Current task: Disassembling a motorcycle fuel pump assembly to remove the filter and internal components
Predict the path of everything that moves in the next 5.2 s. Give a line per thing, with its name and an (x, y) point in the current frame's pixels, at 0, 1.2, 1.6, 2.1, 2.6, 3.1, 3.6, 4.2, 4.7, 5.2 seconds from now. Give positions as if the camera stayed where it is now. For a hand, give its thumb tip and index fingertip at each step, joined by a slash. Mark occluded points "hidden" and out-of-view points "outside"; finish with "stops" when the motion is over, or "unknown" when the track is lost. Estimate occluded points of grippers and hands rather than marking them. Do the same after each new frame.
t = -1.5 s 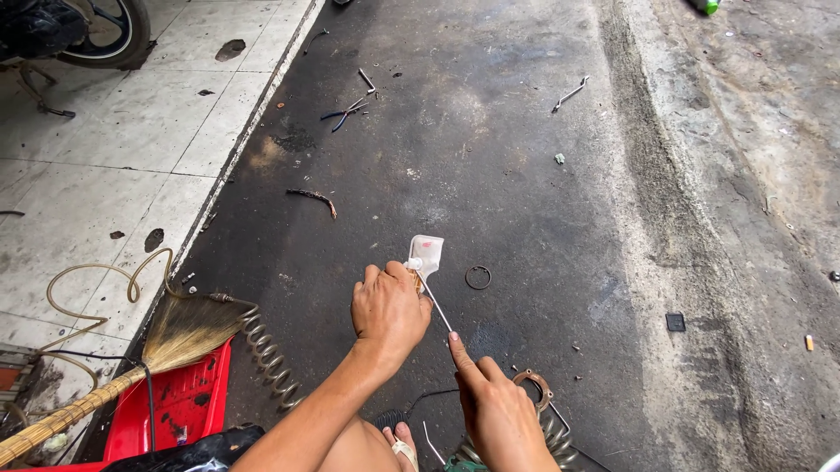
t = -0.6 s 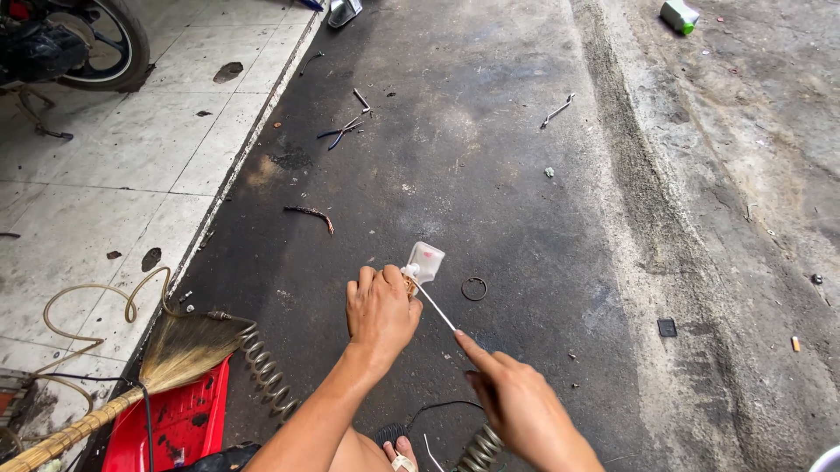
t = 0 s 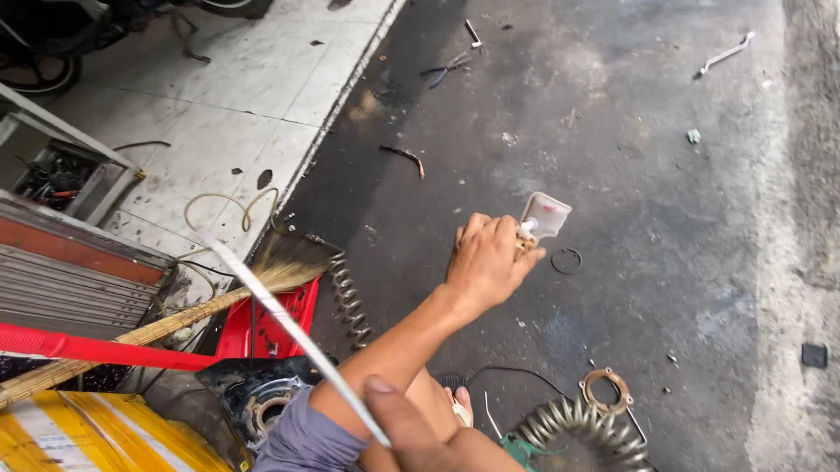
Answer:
long flathead screwdriver: (331, 375) (599, 258) (611, 274) (580, 284) (563, 317) (577, 315) (575, 319) (571, 322) (572, 320) (567, 314)
beige fuel pump assembly: (521, 245) (545, 263) (562, 291) (546, 310) (509, 275) (504, 280) (494, 284) (500, 287) (503, 289) (512, 290)
white fuel filter strainer: (545, 215) (543, 202) (560, 209) (537, 229) (490, 202) (497, 208) (496, 208) (492, 211) (498, 210) (498, 206)
left hand: (535, 257)/(512, 240) (561, 261)/(552, 257) (547, 261)/(562, 294) (557, 289)/(572, 272) (518, 247)/(524, 207) (520, 253)/(524, 234) (514, 254)/(509, 253) (519, 260)/(520, 236) (520, 254)/(528, 236) (524, 243)/(520, 252)
right hand: (409, 455)/(390, 434) (542, 294)/(559, 271) (597, 290)/(576, 267) (588, 298)/(558, 279) (580, 378)/(575, 338) (590, 375)/(588, 331) (588, 376)/(585, 333) (587, 381)/(581, 339) (586, 379)/(580, 335) (579, 373)/(574, 329)

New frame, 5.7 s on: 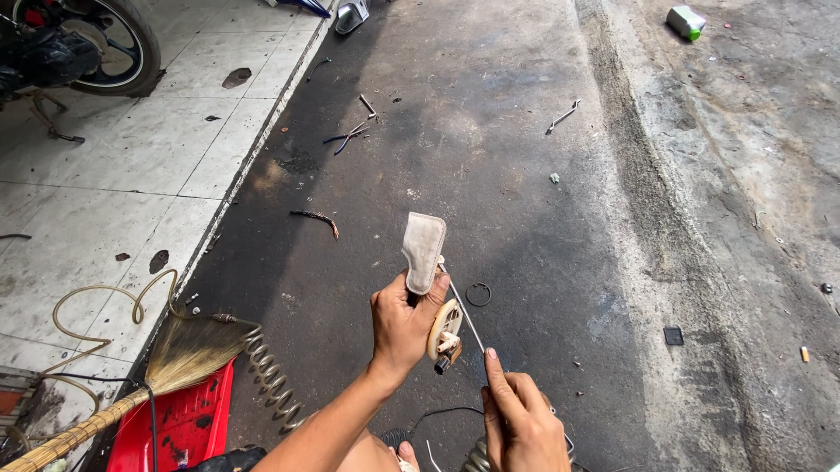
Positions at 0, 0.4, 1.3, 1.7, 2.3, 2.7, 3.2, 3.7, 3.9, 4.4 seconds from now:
long flathead screwdriver: (480, 344) (476, 341) (474, 335) (476, 337) (482, 347) (517, 335) (494, 351) (493, 347) (491, 346) (474, 345)
beige fuel pump assembly: (440, 326) (439, 324) (439, 321) (436, 322) (426, 329) (434, 310) (423, 290) stops
white fuel filter strainer: (423, 250) (420, 250) (419, 246) (415, 248) (426, 264) (437, 252) (451, 251) stops
left hand: (444, 281)/(441, 291) (442, 280)/(441, 284) (440, 277)/(439, 283) (439, 280)/(439, 283) (405, 281)/(442, 271) (424, 282)/(430, 255) (441, 286)/(424, 265) (442, 295)/(428, 264) stops
right hand: (490, 401)/(486, 357) (483, 396)/(482, 352) (481, 386)/(480, 346) (489, 388)/(482, 348) (490, 390)/(479, 356) (518, 374)/(514, 339) (518, 407)/(503, 362) (514, 402)/(501, 361) (511, 401)/(498, 362) (479, 400)/(478, 359)

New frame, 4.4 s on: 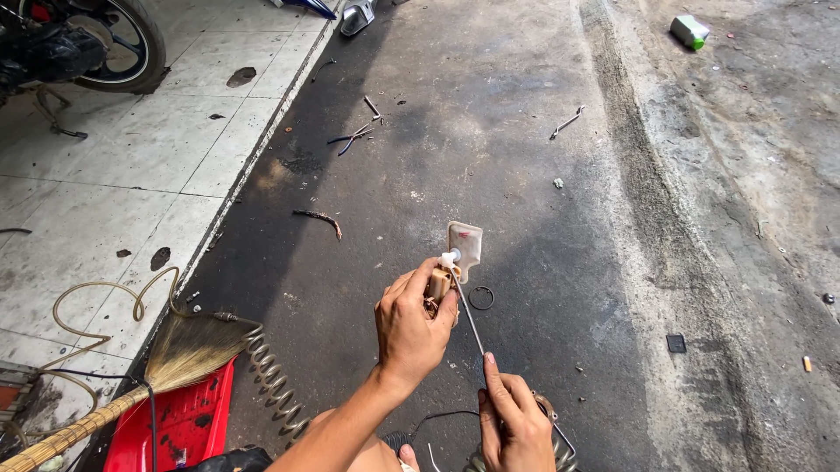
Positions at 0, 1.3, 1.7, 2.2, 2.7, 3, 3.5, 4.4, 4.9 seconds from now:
long flathead screwdriver: (480, 345) (473, 342) (483, 343) (476, 345) (476, 341) (583, 319) (550, 276) (546, 281) (583, 294)
beige fuel pump assembly: (437, 288) (438, 292) (438, 295) (437, 298) (427, 286) (451, 297) (502, 339) (504, 353) (492, 352)
white fuel filter strainer: (463, 246) (455, 247) (458, 251) (454, 252) (444, 241) (479, 261) (545, 311) (550, 313) (572, 321)
left hand: (450, 296)/(437, 263) (449, 299)/(435, 266) (449, 299)/(437, 269) (449, 304)/(438, 274) (438, 294)/(425, 263) (457, 309)/(455, 277) (494, 354)/(511, 316) (501, 369)/(508, 336) (486, 331)/(501, 316)
right hand: (484, 400)/(484, 359) (478, 400)/(479, 358) (491, 401)/(490, 357) (482, 401)/(480, 358) (488, 400)/(484, 357) (537, 354)/(547, 338) (531, 319)/(521, 293) (535, 320)/(527, 310) (561, 329)/(557, 306)

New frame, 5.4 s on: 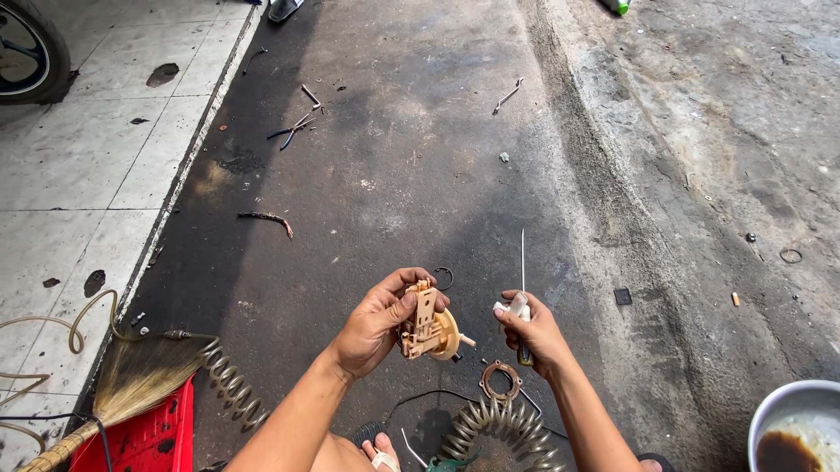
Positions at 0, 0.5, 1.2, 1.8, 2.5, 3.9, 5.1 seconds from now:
long flathead screwdriver: (524, 288) (528, 328) (462, 303) (473, 293) (496, 279) (463, 275) (260, 405)
beige fuel pump assembly: (428, 325) (420, 316) (412, 307) (415, 293) (398, 293) (336, 299) outside
white fuel filter strainer: (516, 307) (522, 338) (461, 346) (460, 332) (473, 306) (445, 309) (264, 436)
left hand: (412, 290)/(430, 278) (408, 287)/(423, 273) (375, 250)/(436, 270) (410, 274)/(432, 270) (395, 271)/(418, 270) (341, 297)/(344, 275) outside
right hand: (495, 311)/(504, 298) (505, 340)/(511, 334) (428, 363)/(438, 319) (434, 339)/(444, 308) (449, 328)/(469, 272) (429, 332)/(439, 287) (271, 468)/(250, 432)

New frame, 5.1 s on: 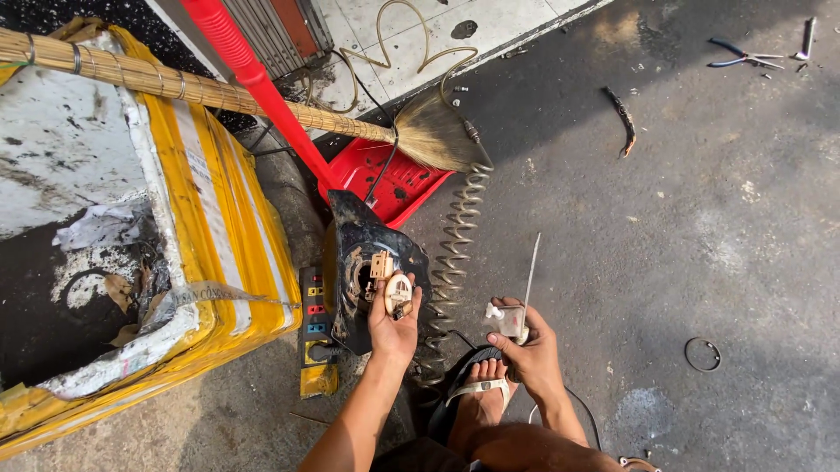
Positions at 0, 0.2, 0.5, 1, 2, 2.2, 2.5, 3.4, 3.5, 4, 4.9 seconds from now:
long flathead screwdriver: (528, 299) (529, 293) (555, 291) (602, 323) (609, 331) (613, 334) (614, 339) (681, 376) (701, 374) (737, 376) (795, 401)
beige fuel pump assembly: (391, 286) (409, 296) (472, 327) (512, 362) (529, 374) (534, 381) (541, 388) (593, 419) (605, 419) (636, 434) (623, 462)
white fuel filter strainer: (507, 319) (507, 319) (531, 314) (573, 330) (579, 344) (583, 349) (584, 359) (631, 397) (636, 391) (686, 395) (727, 434)
left hand: (379, 283)/(395, 275) (399, 293)/(411, 282) (476, 335)/(475, 317) (519, 374)/(522, 336) (540, 377)/(541, 326) (543, 385)/(552, 332) (557, 388)/(567, 336) (610, 412)/(631, 375) (622, 409)/(647, 374) (663, 418)/(683, 377) (624, 430)/(650, 411)
right hand: (489, 341)/(500, 303) (489, 339)/(502, 301) (520, 332)/(529, 296) (565, 342)/(581, 300) (567, 364)/(586, 317) (572, 372)/(586, 323) (571, 385)/(586, 330) (606, 429)/(649, 358) (623, 416)/(666, 357) (670, 424)/(706, 353) outside/(740, 375)

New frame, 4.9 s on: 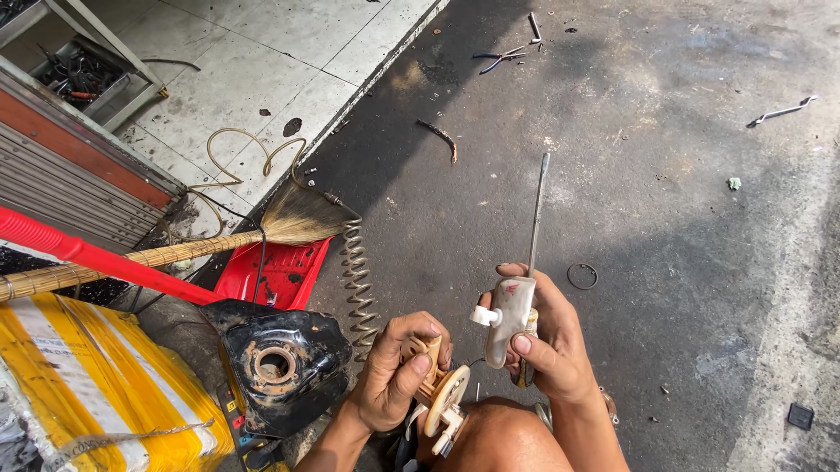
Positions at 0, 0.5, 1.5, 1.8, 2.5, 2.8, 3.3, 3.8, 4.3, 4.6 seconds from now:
long flathead screwdriver: (532, 265) (534, 265) (520, 270) (502, 280) (537, 273) (525, 271) (542, 279) (555, 278) (625, 257) (650, 363)
beige fuel pump assembly: (434, 384) (432, 385) (422, 343) (439, 356) (459, 362) (450, 360) (444, 370) (441, 366) (419, 337) (439, 285)
white fuel filter strainer: (508, 316) (510, 318) (494, 306) (481, 315) (509, 305) (509, 306) (512, 325) (520, 327) (598, 272) (631, 362)
left hand: (428, 359)/(436, 334) (422, 346)/(437, 346) (444, 339)/(429, 293) (444, 354)/(435, 301) (475, 352)/(470, 282) (466, 349)/(458, 303) (441, 376)/(463, 333) (440, 373)/(461, 333) (423, 323)/(434, 298) (445, 269)/(454, 247)
right hand: (515, 344)/(504, 267) (517, 345)/(507, 269) (494, 331)/(496, 266) (476, 348)/(480, 277) (524, 313)/(498, 265) (532, 301)/(488, 271) (526, 347)/(502, 275) (533, 348)/(512, 276) (599, 282)/(602, 247) (644, 366)/(636, 352)

